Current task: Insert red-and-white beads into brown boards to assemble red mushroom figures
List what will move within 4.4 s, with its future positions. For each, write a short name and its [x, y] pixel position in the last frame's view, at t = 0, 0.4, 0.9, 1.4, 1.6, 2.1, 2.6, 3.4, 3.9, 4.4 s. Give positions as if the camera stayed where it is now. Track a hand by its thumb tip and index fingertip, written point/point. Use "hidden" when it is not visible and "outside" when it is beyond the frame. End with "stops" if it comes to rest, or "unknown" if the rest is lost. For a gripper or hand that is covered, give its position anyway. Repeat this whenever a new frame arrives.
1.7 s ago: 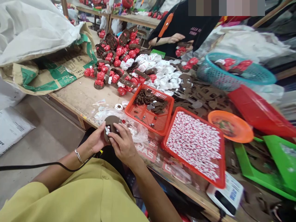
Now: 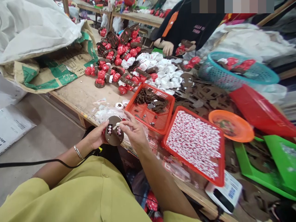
round brown board with red-and-white beads: [114, 131] [115, 129] [113, 127] [114, 127] [112, 128] [113, 127] [110, 123] [113, 127] stops
small flat brown plastic piece: hidden hidden hidden hidden hidden hidden [155, 101] [118, 130] [111, 128] [111, 126]
left hand: [109, 121]/[115, 123] [110, 122]/[113, 123] [109, 120]/[114, 119] [108, 120]/[114, 119] [108, 120]/[114, 120] [107, 118]/[113, 118] [102, 114]/[110, 115] [106, 118]/[114, 120] stops
right hand: [119, 124]/[116, 124] [111, 127]/[111, 129] [115, 130]/[108, 125] [120, 129]/[110, 124] [118, 131]/[110, 125] [156, 108]/[150, 106] [150, 103]/[151, 100] [118, 131]/[115, 128] [112, 133]/[110, 132] [111, 133]/[108, 131]

